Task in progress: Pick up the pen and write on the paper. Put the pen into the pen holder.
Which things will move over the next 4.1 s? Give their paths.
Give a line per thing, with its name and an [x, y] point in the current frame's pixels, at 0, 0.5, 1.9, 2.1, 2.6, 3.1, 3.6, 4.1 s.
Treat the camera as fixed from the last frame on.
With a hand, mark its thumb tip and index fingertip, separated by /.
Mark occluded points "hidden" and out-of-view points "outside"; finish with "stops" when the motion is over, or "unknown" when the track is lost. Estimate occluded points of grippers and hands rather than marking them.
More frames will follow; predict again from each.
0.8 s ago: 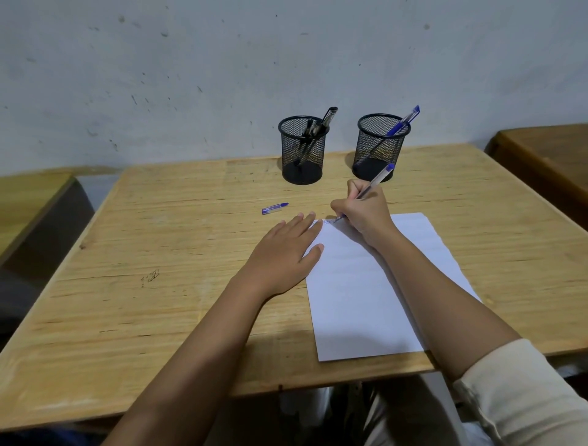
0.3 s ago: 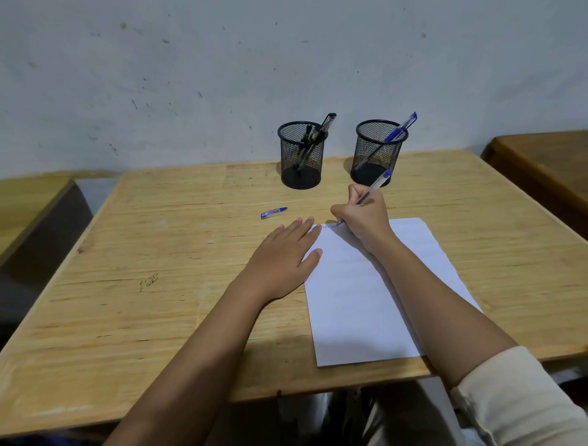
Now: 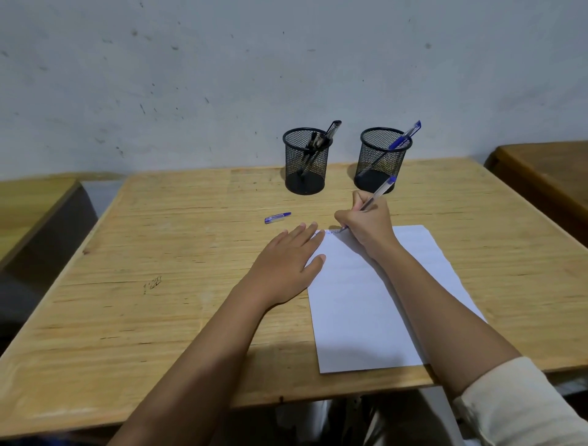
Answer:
clear pen with blue grip: [369, 202] [395, 207] [427, 161] [412, 168] [413, 168] [385, 175] [423, 158] [436, 127]
blue and clear pen cap: [277, 217] hidden [350, 175] [357, 178] [357, 174] [347, 166] [440, 111] [475, 108]
left hand: [321, 254]/[324, 226] [304, 232]/[300, 207] [352, 184]/[351, 172] [360, 187]/[359, 175] [363, 183]/[364, 170] [349, 175]/[346, 161] [393, 122]/[390, 115] [397, 138]/[361, 126]
right hand: [339, 219]/[359, 218] [358, 199]/[370, 199] [393, 162]/[396, 162] [379, 170]/[383, 168] [375, 175]/[382, 166] [407, 183]/[409, 174] [407, 184]/[415, 173] [421, 128]/[421, 127]

